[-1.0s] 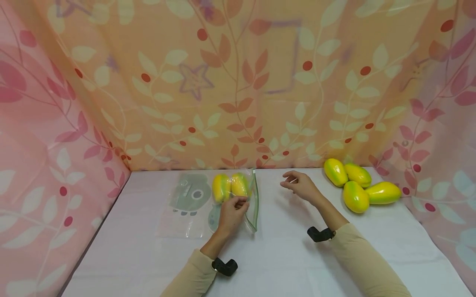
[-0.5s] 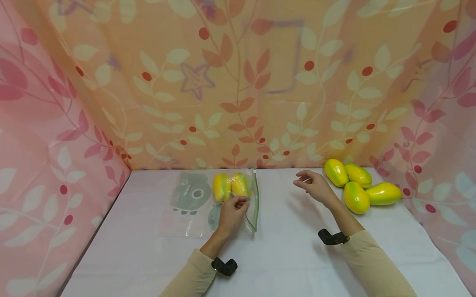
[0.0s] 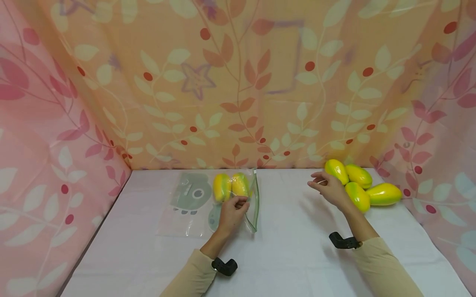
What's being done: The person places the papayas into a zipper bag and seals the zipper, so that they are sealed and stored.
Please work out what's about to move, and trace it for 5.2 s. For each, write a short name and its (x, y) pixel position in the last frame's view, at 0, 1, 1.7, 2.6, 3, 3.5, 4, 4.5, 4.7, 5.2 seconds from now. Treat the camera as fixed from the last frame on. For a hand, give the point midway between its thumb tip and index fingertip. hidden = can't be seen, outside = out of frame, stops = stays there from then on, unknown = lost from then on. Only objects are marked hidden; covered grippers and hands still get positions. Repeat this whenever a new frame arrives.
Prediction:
yellow-green papaya: (358, 197) (358, 197) (356, 199) (355, 198) (355, 198) (351, 199) (337, 199) (323, 198) (318, 198) (307, 197)
right hand: (309, 180) (342, 183) (356, 191) (355, 198) (355, 197) (351, 196) (337, 194) (323, 193) (318, 192) (306, 192)

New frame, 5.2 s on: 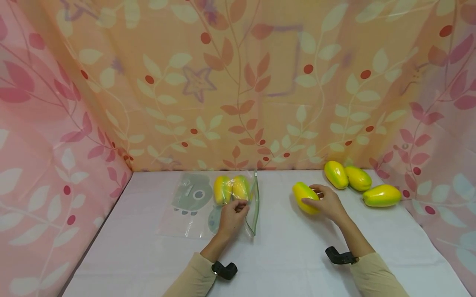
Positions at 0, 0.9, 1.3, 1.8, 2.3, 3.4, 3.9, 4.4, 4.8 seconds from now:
yellow-green papaya: (306, 198) (285, 195) (277, 195) (268, 196) (261, 196) (248, 192) (241, 191) stops
yellow-green papaya: (222, 191) (222, 191) (222, 191) (222, 191) (218, 191) (208, 191) (202, 192) stops
yellow-green papaya: (241, 189) (241, 189) (241, 189) (241, 189) (237, 189) (227, 189) (221, 189) stops
right hand: (306, 193) (284, 190) (277, 191) (266, 193) (259, 193) (254, 195) (251, 198) (256, 195) (276, 185)

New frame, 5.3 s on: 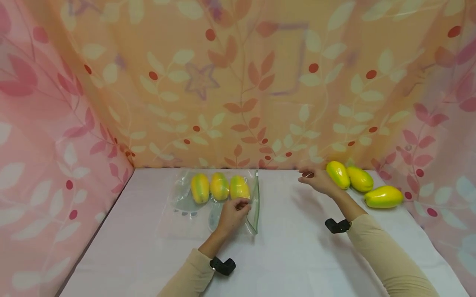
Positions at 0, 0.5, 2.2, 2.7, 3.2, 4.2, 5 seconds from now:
yellow-green papaya: (384, 197) (384, 197) hidden hidden (378, 207) (347, 206) (321, 197)
right hand: (298, 176) (323, 176) unknown

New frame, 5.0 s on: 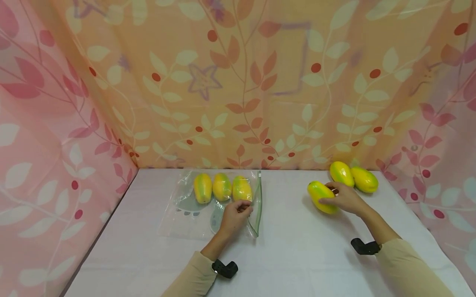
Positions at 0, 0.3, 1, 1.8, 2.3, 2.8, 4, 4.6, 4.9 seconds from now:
yellow-green papaya: (242, 190) (242, 190) (242, 190) (242, 190) (242, 190) (242, 190) (237, 190) (232, 189) (231, 189)
yellow-green papaya: (324, 198) (316, 195) (298, 197) (286, 195) (279, 196) (271, 197) (260, 197) (253, 192) (251, 191)
yellow-green papaya: (203, 188) (203, 188) (203, 188) (203, 188) (203, 188) (203, 188) (198, 188) (193, 189) (193, 189)
yellow-green papaya: (222, 187) (222, 187) (222, 187) (222, 187) (222, 187) (222, 187) (217, 188) (213, 188) (211, 188)
right hand: (321, 194) (314, 191) (295, 192) (283, 191) (276, 192) (266, 193) (260, 195) stops

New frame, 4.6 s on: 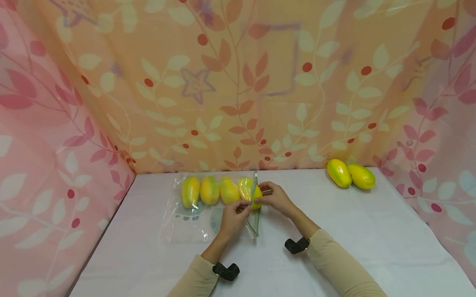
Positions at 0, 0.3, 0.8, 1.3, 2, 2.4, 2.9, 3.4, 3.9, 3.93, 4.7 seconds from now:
yellow-green papaya: (229, 191) (228, 191) (225, 191) (222, 190) stops
yellow-green papaya: (250, 193) (248, 192) (244, 189) (242, 189) stops
yellow-green papaya: (190, 192) (190, 192) (186, 192) (183, 192) stops
yellow-green papaya: (210, 191) (208, 190) (205, 191) (202, 191) stops
right hand: (255, 194) (255, 195) (253, 192) (252, 194) (253, 197) (268, 188) (290, 177) (310, 166) (329, 163) (329, 163) (335, 169)

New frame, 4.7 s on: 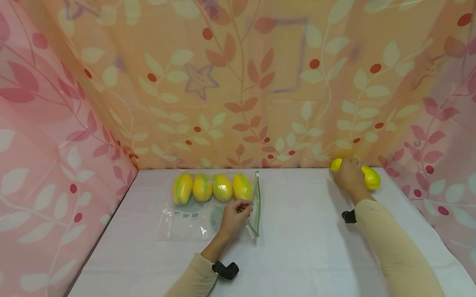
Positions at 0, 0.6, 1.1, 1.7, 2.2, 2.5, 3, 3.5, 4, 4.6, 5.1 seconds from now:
yellow-green papaya: (341, 172) (341, 172) (341, 172) (337, 173) (333, 179) (332, 181) (330, 184) (327, 186) (322, 187) (314, 189) (305, 193)
right hand: (339, 169) (343, 171) (342, 171) (339, 172) (337, 175) (336, 177) (335, 180) (331, 182) (326, 182) (318, 184) (308, 188)

